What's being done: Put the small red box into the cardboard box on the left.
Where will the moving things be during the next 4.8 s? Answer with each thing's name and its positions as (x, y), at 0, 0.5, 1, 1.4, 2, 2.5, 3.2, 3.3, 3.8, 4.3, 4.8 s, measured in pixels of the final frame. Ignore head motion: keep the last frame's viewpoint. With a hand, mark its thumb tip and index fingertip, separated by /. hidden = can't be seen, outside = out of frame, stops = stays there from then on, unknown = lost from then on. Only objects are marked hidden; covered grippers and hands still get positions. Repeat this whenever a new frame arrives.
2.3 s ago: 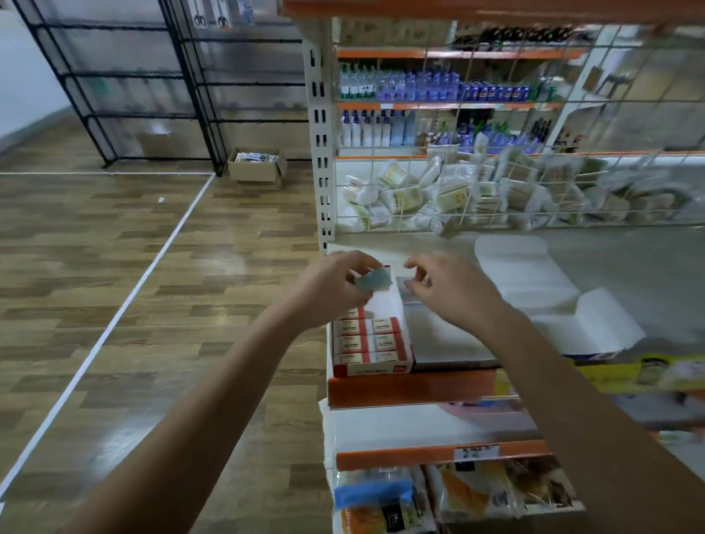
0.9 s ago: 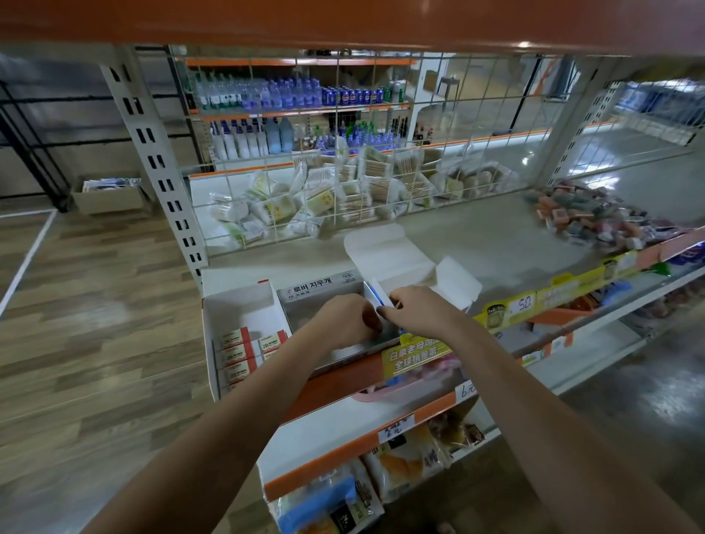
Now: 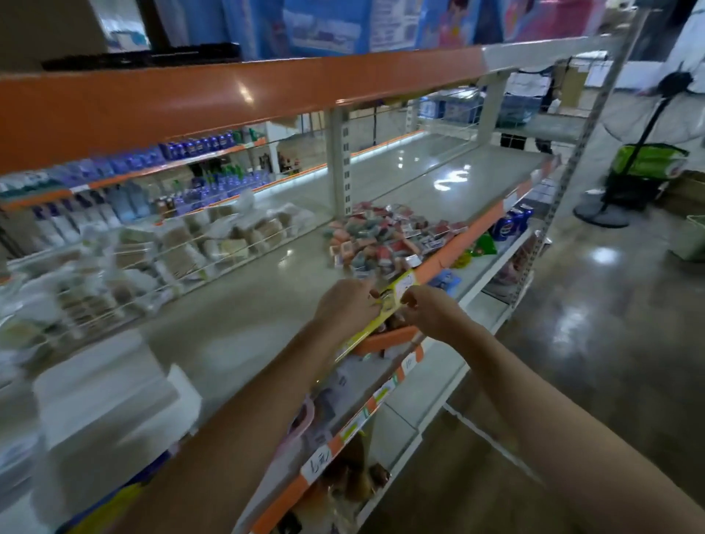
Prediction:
small red and white box: hidden hidden (386, 228) (398, 224) (355, 270) (155, 449) outside outside outside outside outside
small salmon pink box (eraser): hidden hidden (406, 226) (410, 223) (366, 256) (199, 401) outside outside outside outside outside
left hand: (382, 299)/(374, 287) (374, 256)/(378, 236) (384, 224)/(375, 222) (390, 223)/(388, 217) (357, 285)/(347, 269) (165, 473)/(135, 455) outside outside outside outside outside
right hand: (401, 306)/(403, 298) (409, 242)/(410, 236) (416, 217)/(409, 217) (420, 222)/(409, 219) (369, 246)/(367, 257) (206, 398)/(202, 409) outside outside outside outside outside

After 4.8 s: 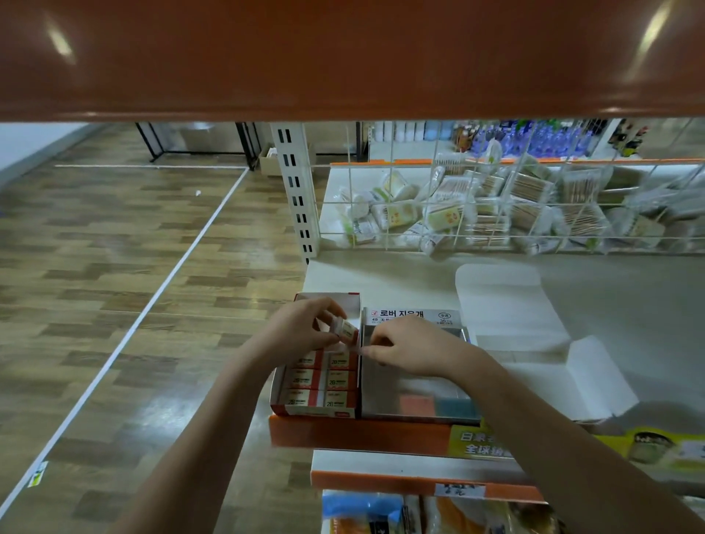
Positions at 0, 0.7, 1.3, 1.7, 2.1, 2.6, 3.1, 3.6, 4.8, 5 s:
small red and white box: (344, 330) (339, 322) (340, 340) (336, 352) stops
left hand: (341, 335)/(347, 316) (349, 333)/(348, 314) (349, 332)/(343, 328) (354, 328)/(352, 321) (501, 304)/(500, 289) outside outside outside outside outside
right hand: (354, 345)/(379, 360) (351, 350)/(370, 355) (354, 348)/(364, 353) (365, 343)/(371, 347) (522, 311)/(514, 282) outside outside outside outside outside

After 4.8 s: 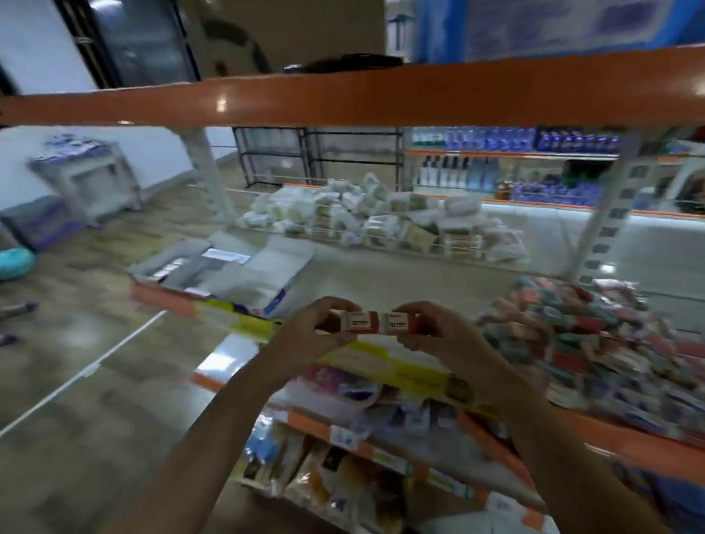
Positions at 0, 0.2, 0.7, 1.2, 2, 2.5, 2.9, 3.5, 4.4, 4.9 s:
small red and white box: (359, 322) (260, 316) (180, 285) (171, 238) (184, 235) (182, 238) (190, 246) (205, 256) hidden hidden
small red and white box: (401, 323) (299, 315) (201, 277) (197, 235) (193, 248) (187, 251) hidden hidden hidden hidden
left hand: (354, 336)/(360, 312) (255, 330)/(257, 306) (176, 299)/(173, 278) (172, 248)/(168, 231) (182, 240)/(185, 231) (180, 242)/(185, 234) (187, 248)/(198, 241) (203, 251)/(210, 255) (301, 293)/(328, 273) (472, 370)/(484, 352)
right hand: (397, 341)/(393, 318) (297, 331)/(291, 309) (204, 286)/(197, 269) (196, 241)/(195, 230) (191, 246)/(198, 239) (190, 249)/(190, 253) (201, 247)/(211, 256) (196, 258)/(196, 268) (314, 303)/(341, 287) (488, 418)/(524, 399)

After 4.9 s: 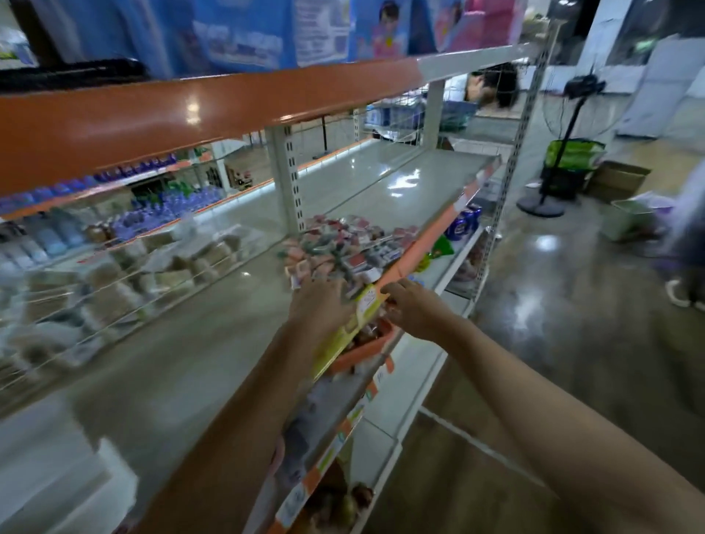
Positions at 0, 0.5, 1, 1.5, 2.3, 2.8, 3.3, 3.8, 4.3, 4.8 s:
small red and white box: hidden hidden hidden hidden (340, 277) outside outside outside outside outside
small dark blue and white eraser: hidden hidden hidden hidden (348, 260) (207, 482) outside outside outside outside
left hand: (357, 298)/(341, 290) (352, 261)/(345, 252) (349, 255)/(346, 254) (356, 262)/(346, 255) (333, 280)/(327, 275) outside outside outside outside outside
right hand: (387, 308)/(382, 285) (395, 251)/(386, 245) (380, 240)/(372, 233) (385, 241)/(373, 237) (347, 270)/(331, 263) (212, 492)/(182, 488) outside outside outside outside

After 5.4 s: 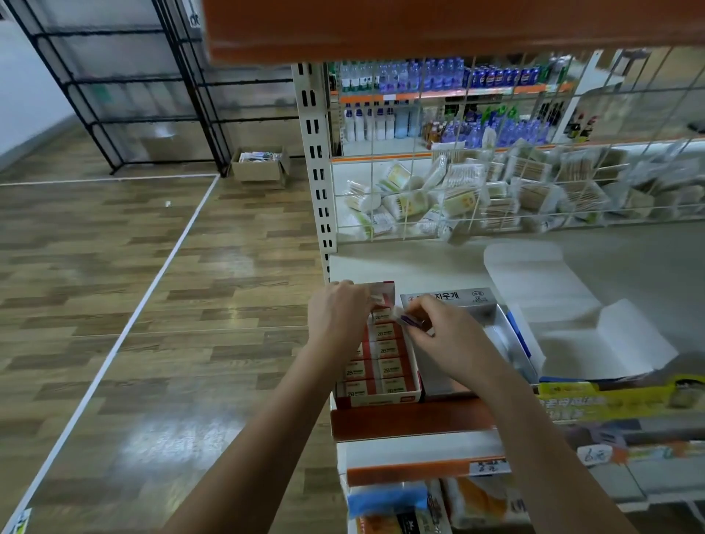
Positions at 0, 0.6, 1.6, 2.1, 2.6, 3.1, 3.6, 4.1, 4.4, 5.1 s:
small red and white box: (378, 299) (388, 299) (410, 298) (410, 298) (410, 298) hidden hidden hidden hidden hidden
small dark blue and white eraser: (407, 318) (416, 318) (561, 366) (556, 377) (557, 373) hidden hidden hidden hidden hidden
left hand: (371, 289)/(363, 295) (376, 292)/(369, 304) (522, 318)/(501, 342) (516, 318)/(499, 342) (561, 280)/(534, 288) outside outside outside outside outside
right hand: (402, 321)/(401, 311) (408, 321)/(407, 308) (549, 361)/(536, 356) (545, 364)/(531, 364) (565, 334)/(549, 322) outside outside outside outside outside

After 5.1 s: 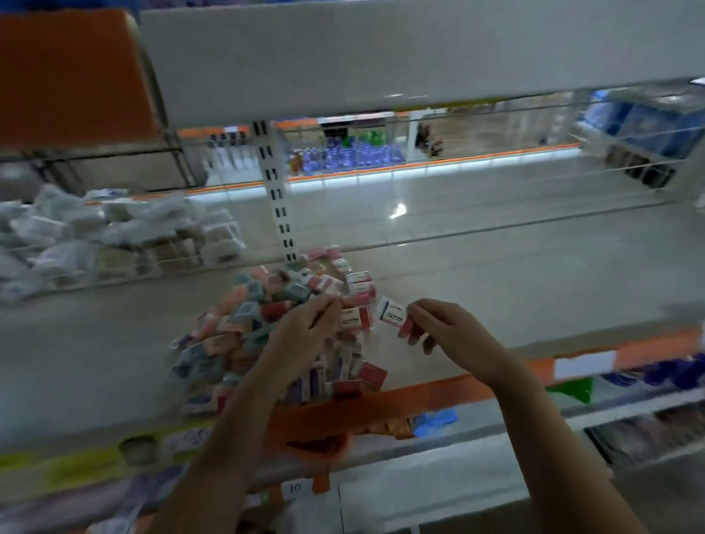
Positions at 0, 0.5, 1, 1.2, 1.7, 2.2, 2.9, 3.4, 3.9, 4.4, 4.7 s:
small red and white box: (352, 319) (137, 393) outside outside outside outside outside outside outside outside outside
small red and white box: (395, 316) (177, 379) outside outside outside outside outside outside hidden hidden hidden
left hand: (340, 301)/(351, 305) (115, 404)/(137, 381) outside outside outside outside outside outside outside outside outside
right hand: (407, 309)/(397, 325) (193, 363)/(164, 367) outside outside outside outside outside outside outside outside outside

